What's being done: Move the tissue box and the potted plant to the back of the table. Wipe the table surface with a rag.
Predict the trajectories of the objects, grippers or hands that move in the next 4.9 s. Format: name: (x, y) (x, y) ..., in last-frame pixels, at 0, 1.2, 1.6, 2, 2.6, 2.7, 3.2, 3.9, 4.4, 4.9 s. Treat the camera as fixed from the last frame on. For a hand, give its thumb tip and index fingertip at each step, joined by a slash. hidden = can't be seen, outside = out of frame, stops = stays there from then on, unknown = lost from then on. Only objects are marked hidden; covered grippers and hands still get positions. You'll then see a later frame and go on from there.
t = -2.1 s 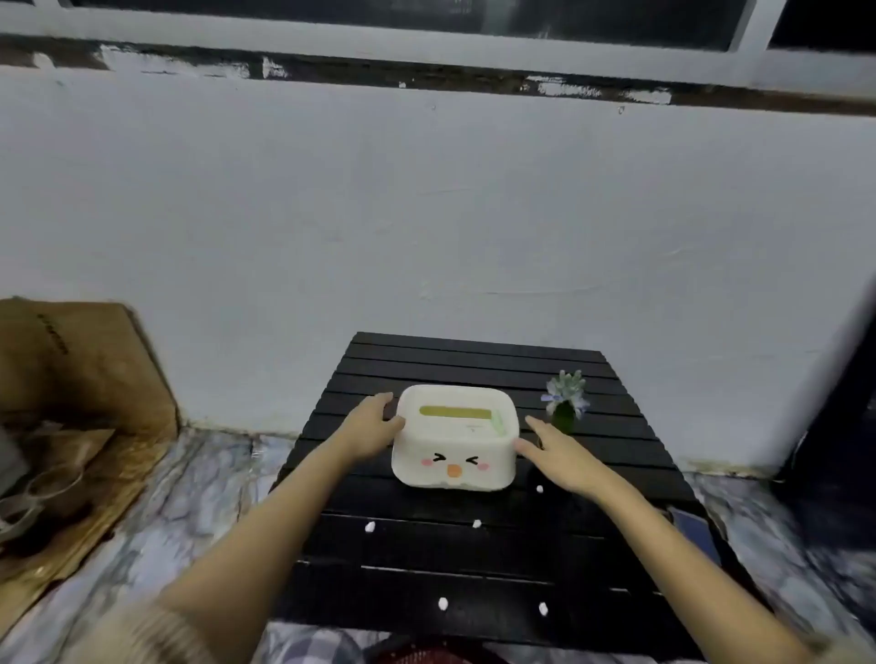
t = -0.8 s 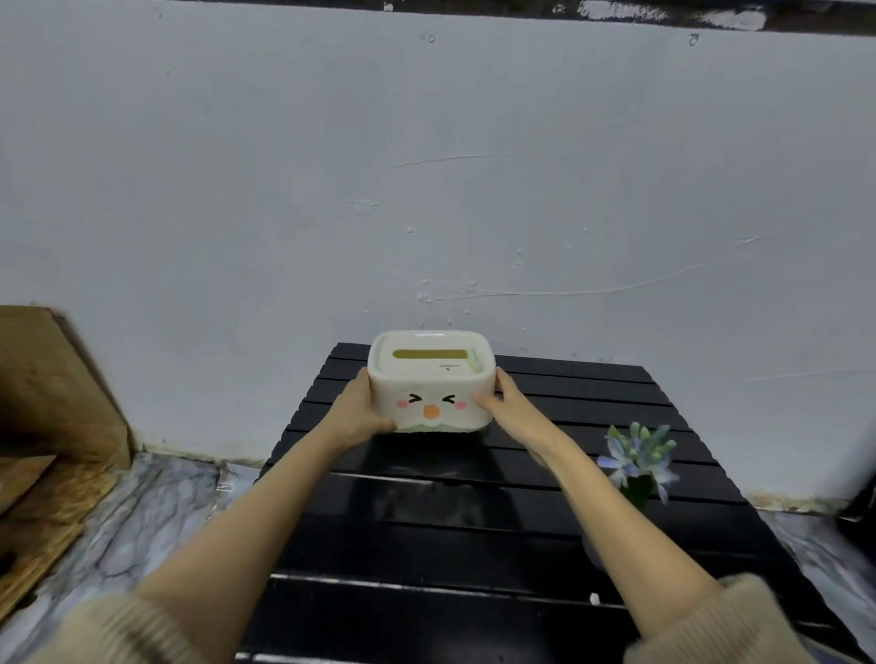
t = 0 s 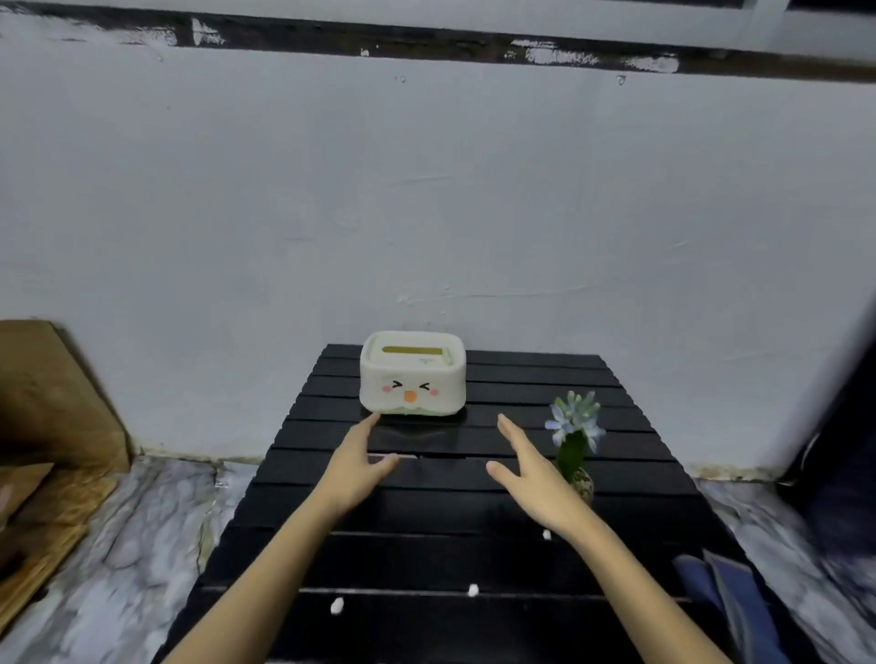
small potted plant with blue flowers: (572, 452) (527, 391) (504, 360) stops
blue rag: (732, 602) (732, 602) (732, 602) (732, 602) (713, 589) (702, 571) (561, 534) (412, 627) outside outside
left hand: (399, 454)/(379, 407) (395, 466)/(384, 423) (406, 452)/(395, 412) (404, 456)/(394, 412) (401, 617)/(387, 532) (370, 657)/(358, 568) (232, 619)/(232, 557) (214, 628)/(225, 566) (207, 632)/(231, 574) (205, 632)/(231, 577)
right hand: (487, 463)/(500, 412) (505, 429)/(531, 395) (485, 396)/(510, 373) (533, 436)/(567, 391) (703, 621)/(728, 575) (695, 599)/(712, 567) (566, 555)/(568, 517) (423, 649)/(417, 581) outside outside/(566, 651)

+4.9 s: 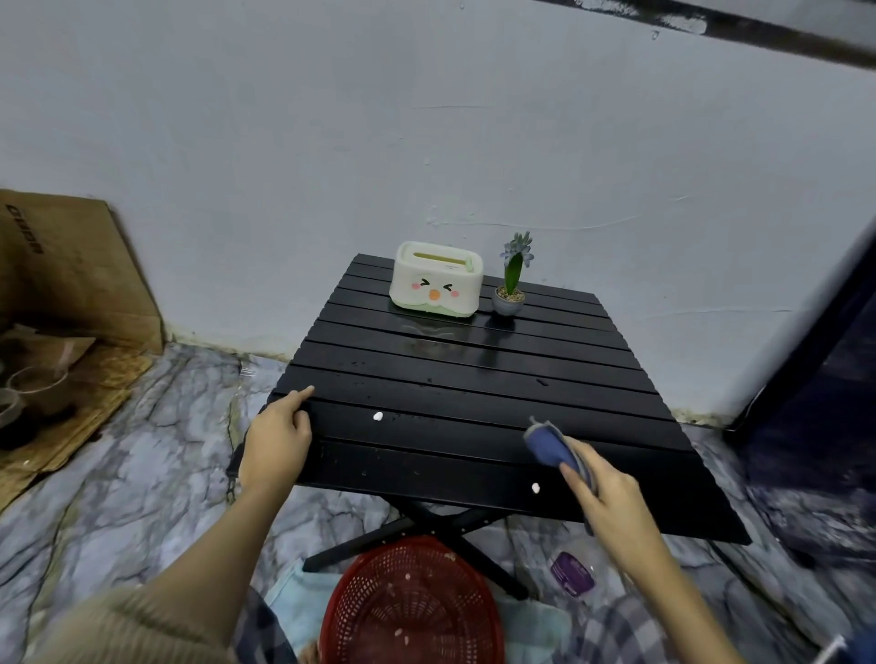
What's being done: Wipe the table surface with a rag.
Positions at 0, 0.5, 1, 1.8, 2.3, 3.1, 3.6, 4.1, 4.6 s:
blue rag: (554, 449) (474, 476) (425, 488) (361, 417) (377, 495) (413, 402) (391, 446) (405, 555) (431, 518)
left hand: (290, 411)/(304, 385) (296, 412)/(309, 386) (302, 406)/(314, 383) (309, 398)/(313, 382) stops
right hand: (559, 466)/(548, 434) (467, 495)/(473, 455) (436, 502)/(420, 455) (376, 426)/(368, 397) (390, 501)/(371, 473) (421, 413)/(420, 388) (397, 449)/(384, 438) (422, 575)/(398, 528) (447, 592)/(429, 517)

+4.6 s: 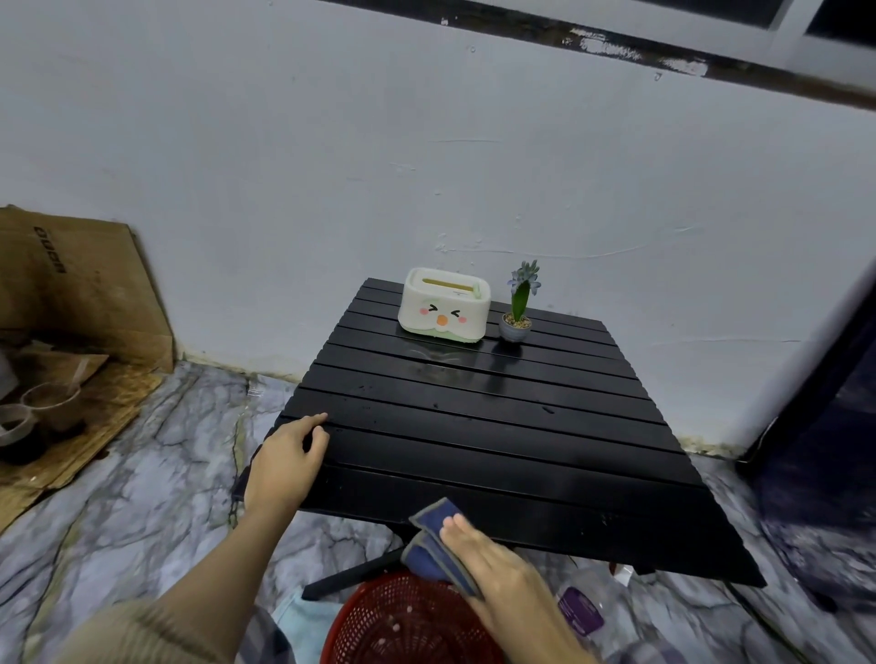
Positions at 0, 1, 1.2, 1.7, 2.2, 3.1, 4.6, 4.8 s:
blue rag: (437, 549) (495, 458) (426, 467) (670, 486) (403, 399) (492, 364) (306, 393) (426, 400)
left hand: (316, 424)/(324, 409) (320, 434)/(324, 407) (319, 435)/(323, 409) (319, 436)/(323, 410) (321, 433)/(323, 407) (319, 429)/(319, 403) (283, 389)/(289, 367) (277, 396)/(285, 372)
right hand: (451, 628)/(434, 547) (493, 466)/(507, 438) (430, 483)/(436, 447) (670, 501)/(680, 490) (413, 415)/(422, 396) (492, 376)/(499, 378) (343, 410)/(330, 390) (460, 417)/(447, 389)

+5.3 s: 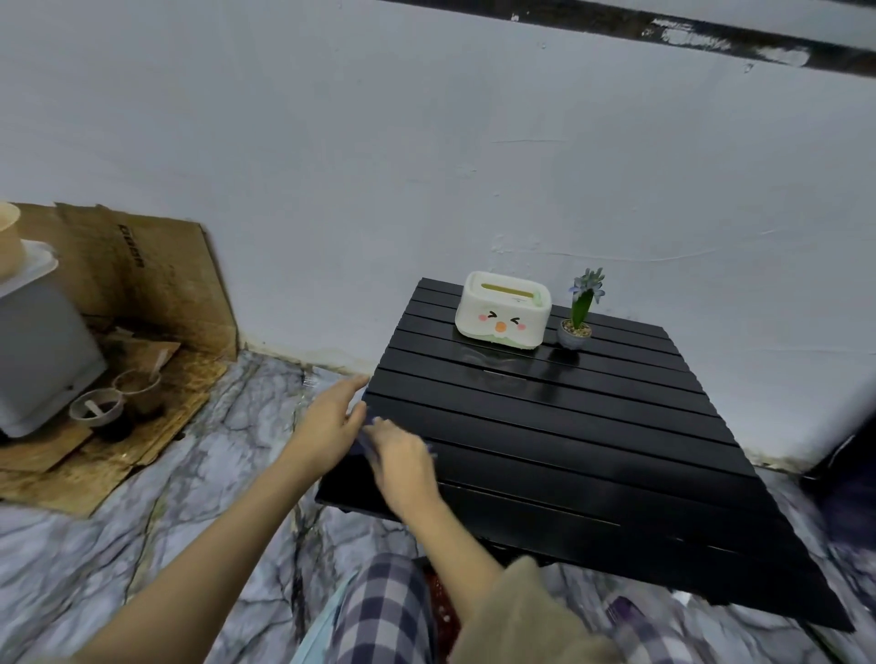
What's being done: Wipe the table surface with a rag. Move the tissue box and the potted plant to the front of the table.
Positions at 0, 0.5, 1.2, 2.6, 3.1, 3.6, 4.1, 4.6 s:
white tissue box with cartoon face: (502, 309) (502, 309) (502, 309) (502, 309) (502, 309) (502, 309) (524, 312) (516, 359)
blue rag: (370, 438) (595, 503) (533, 480) (753, 519) (777, 520) stops
left hand: (363, 399)/(371, 371) (399, 448)/(402, 420) (401, 448)/(402, 420) (396, 450)/(401, 423) (410, 415)/(412, 388) (452, 319)/(451, 289) (487, 318)/(499, 293) (479, 387)/(480, 349)
right hand: (372, 445)/(369, 437) (621, 542)/(605, 494) (562, 505)/(554, 469) (763, 557)/(764, 530) (659, 434)/(670, 398) (550, 328)/(557, 303) (564, 331)/(556, 299) (570, 371)/(556, 331)

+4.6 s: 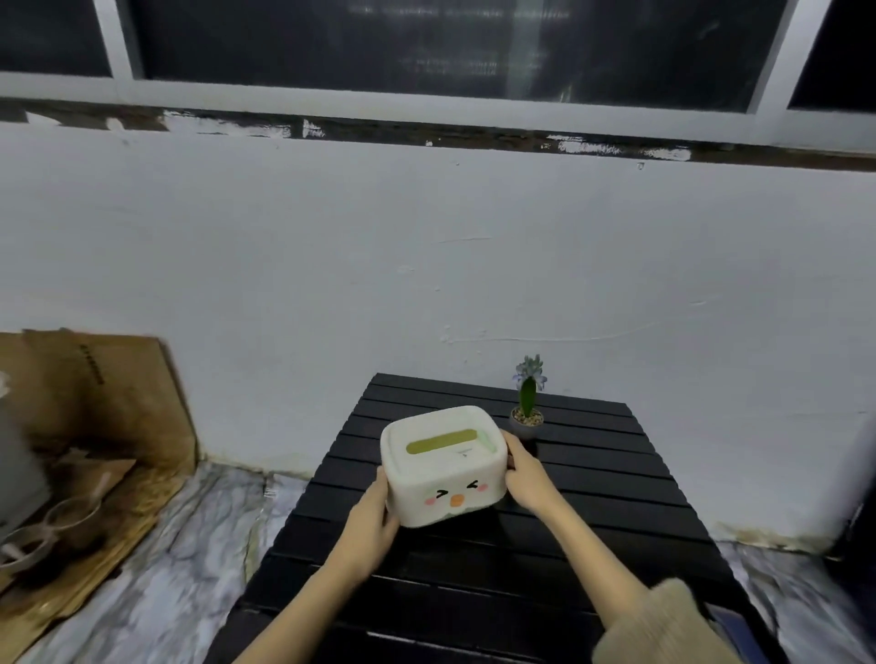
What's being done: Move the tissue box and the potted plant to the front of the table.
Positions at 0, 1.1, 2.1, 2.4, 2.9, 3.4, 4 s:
white tissue box with cartoon face: (445, 465) (441, 478) (441, 478) (441, 478) (441, 478) (441, 478) (460, 482)
small potted plant with blue flowers: (527, 398) (527, 398) (588, 464) (579, 489) stops
left hand: (401, 504)/(403, 458) (366, 526)/(367, 482) (365, 528)/(367, 489) (365, 528)/(369, 490) (364, 524)/(376, 487) (382, 507)/(390, 477) (395, 467)/(415, 466)
right hand: (507, 472)/(490, 428) (521, 451)/(554, 425) (561, 498)/(595, 473) (552, 526)/(588, 496) (559, 530)/(593, 477) (489, 464)/(504, 440) (515, 492)/(518, 469)

